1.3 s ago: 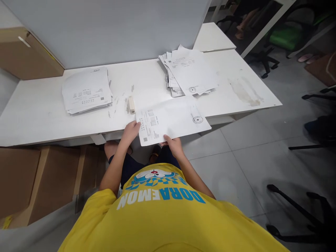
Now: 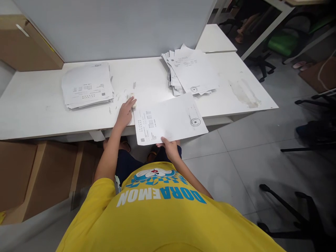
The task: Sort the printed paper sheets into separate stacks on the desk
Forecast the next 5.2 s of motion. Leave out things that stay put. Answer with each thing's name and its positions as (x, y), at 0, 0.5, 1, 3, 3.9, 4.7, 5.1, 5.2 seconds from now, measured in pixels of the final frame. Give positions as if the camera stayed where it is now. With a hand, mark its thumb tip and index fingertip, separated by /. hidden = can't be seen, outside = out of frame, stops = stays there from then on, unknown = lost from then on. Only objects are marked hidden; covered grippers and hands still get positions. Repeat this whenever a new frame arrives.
printed paper sheets with round stamp: (169, 120) (168, 120) (168, 120) (189, 70) (186, 67) stops
left hand: (132, 108)/(137, 100) (131, 110)/(137, 101) (132, 113)/(138, 102) (173, 91)/(169, 78) (174, 74)/(167, 66) (182, 99)/(188, 94) (173, 87)/(176, 91) (172, 87)/(176, 88)
right hand: (161, 137)/(161, 135) (161, 136)/(162, 134) (161, 136)/(162, 134) (204, 77)/(204, 74) (196, 71)/(200, 74) unknown

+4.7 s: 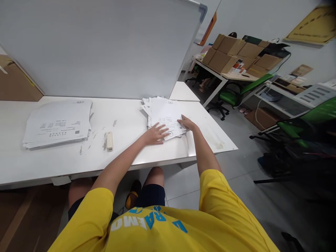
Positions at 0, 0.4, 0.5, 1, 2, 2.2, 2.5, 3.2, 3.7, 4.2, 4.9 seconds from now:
printed paper sheets with round stamp: (59, 122) (59, 122) (59, 122) (59, 122) (60, 130) (57, 151) (74, 178) (80, 186) (79, 192) (80, 189) (105, 192)
left hand: (164, 141)/(168, 136) (155, 129)/(158, 131) (154, 129)/(158, 129) (91, 142)/(91, 131) (67, 146)/(70, 148) (71, 160)/(69, 170) (99, 197)/(99, 204) (62, 194)/(55, 189) (57, 198)/(62, 196) (57, 203)/(59, 196) (89, 173)/(93, 155)

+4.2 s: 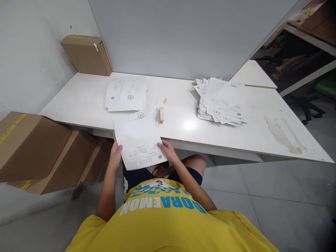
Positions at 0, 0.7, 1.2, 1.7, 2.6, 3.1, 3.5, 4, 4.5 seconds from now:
printed paper sheets with round stamp: (139, 140) (164, 144) (195, 141) (189, 142) (196, 141) (194, 141) (195, 140) (193, 139) (252, 114)
left hand: (124, 145)/(123, 142) (150, 128)/(152, 117) (164, 121)/(166, 114) (153, 121)/(155, 114) (159, 124)/(163, 116) (157, 126)/(164, 117) (157, 127)/(165, 118) (159, 125)/(165, 117) (158, 125)/(164, 116)
right hand: (158, 143)/(158, 146) (180, 156)/(172, 150) (180, 158)/(178, 155) (176, 154)/(176, 149) (183, 153)/(181, 147) (182, 154)/(180, 149) (182, 154)/(181, 148) (183, 153)/(181, 148) (226, 139)/(231, 135)

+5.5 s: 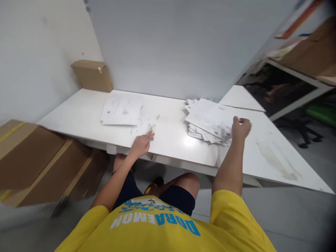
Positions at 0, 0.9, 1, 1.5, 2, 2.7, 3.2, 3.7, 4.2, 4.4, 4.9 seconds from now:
printed form sheets with round stamp: (122, 109) (122, 109) (122, 109) (122, 109) (122, 109) (123, 111) (123, 113) (122, 111) (119, 125) (125, 142) (131, 145)
left hand: (148, 142)/(154, 134) (130, 128)/(132, 119) (127, 126)/(130, 120) (125, 124)/(126, 116) (123, 122)/(127, 118) (125, 123)/(128, 122) (127, 130)/(130, 123) (122, 127)/(128, 119) (117, 144)/(119, 136) (126, 166)/(130, 155) (113, 157)/(109, 150)

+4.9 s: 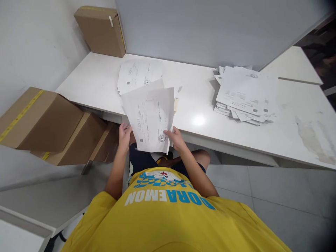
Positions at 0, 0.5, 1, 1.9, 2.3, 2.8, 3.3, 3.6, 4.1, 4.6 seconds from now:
printed form sheets with round stamp: (150, 118) (178, 95) (223, 84) (221, 89) (200, 130) (205, 132) (217, 136) (210, 132) stops
left hand: (132, 128)/(127, 122) (151, 109)/(153, 103) (185, 97)/(183, 96) (184, 102)/(180, 103) (173, 100)/(174, 96) (165, 105)/(176, 103) (164, 106)/(176, 104) (165, 106)/(177, 104) stops
right hand: (164, 131)/(162, 128) (193, 119)/(191, 126) (220, 114)/(216, 111) (224, 115)/(217, 115) (191, 149)/(190, 146) (188, 147)/(185, 152) (191, 148)/(186, 153) (188, 145)/(185, 151) (188, 146)/(182, 153) (188, 144)/(182, 150)

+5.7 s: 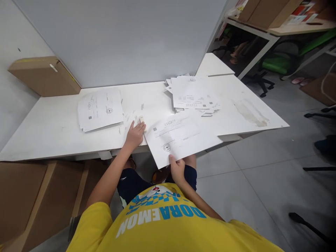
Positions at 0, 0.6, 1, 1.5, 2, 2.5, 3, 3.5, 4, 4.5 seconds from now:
printed form sheets with round stamp: (180, 137) (197, 94) stops
printed form sheet with round stamp: (101, 109) (101, 109) (101, 109) (104, 108) (107, 113) (115, 128) (136, 145) (144, 151) (157, 141) (164, 141)
left hand: (141, 133)/(147, 126) (131, 128)/(137, 121) (116, 124)/(113, 115) (109, 119)/(110, 122) (114, 123)/(114, 125) (90, 150)/(90, 148) (98, 146)/(100, 150) (97, 159)/(101, 161) (109, 137)/(105, 125) (99, 128)/(102, 125)
right hand: (170, 154)/(169, 159) (197, 106)/(199, 104) (188, 102)/(190, 102) (178, 118)/(176, 121) (182, 117)/(179, 121) (150, 120)/(148, 109) unknown

